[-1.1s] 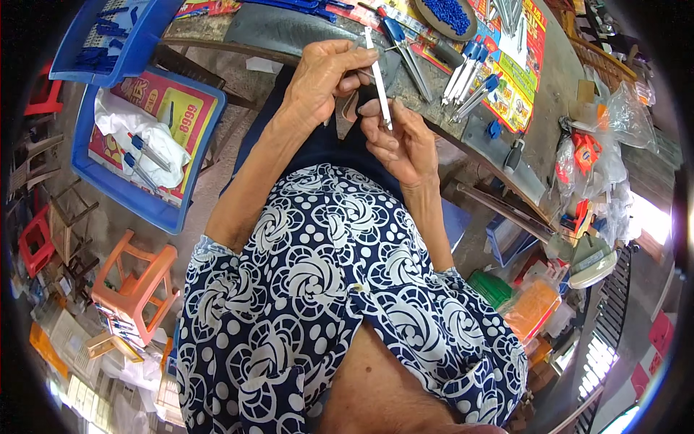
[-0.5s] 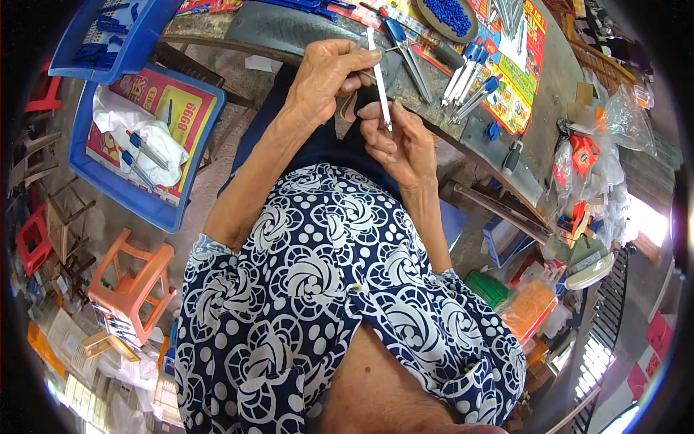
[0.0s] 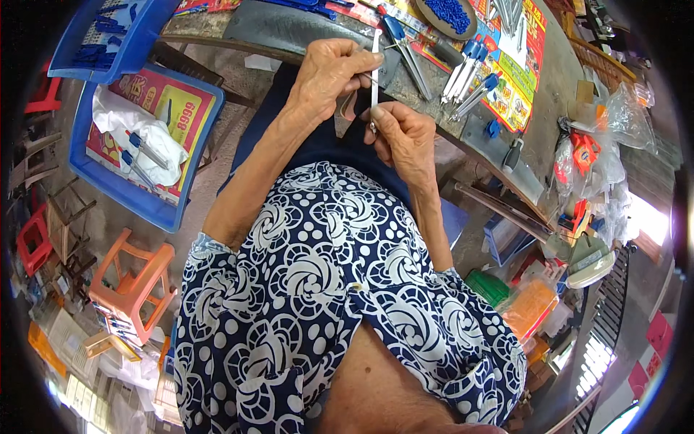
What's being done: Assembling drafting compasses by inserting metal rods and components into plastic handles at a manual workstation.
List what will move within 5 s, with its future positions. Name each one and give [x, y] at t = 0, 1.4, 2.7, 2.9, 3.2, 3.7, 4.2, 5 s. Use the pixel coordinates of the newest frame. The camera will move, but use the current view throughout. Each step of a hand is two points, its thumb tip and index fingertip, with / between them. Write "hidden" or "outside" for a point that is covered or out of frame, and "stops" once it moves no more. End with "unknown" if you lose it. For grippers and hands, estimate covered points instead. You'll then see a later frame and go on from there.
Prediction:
flat silver metal compass leg: [375, 79] [361, 47] [355, 42] stops
left hand: [380, 57]/[372, 72] [356, 30]/[352, 38] [350, 31]/[346, 37] stops
right hand: [379, 108]/[365, 118] [382, 89]/[356, 81] [377, 85]/[349, 78] [376, 86]/[348, 77] [374, 87]/[348, 78] [379, 83]/[349, 79] [371, 87]/[351, 87] [376, 75]/[354, 88]

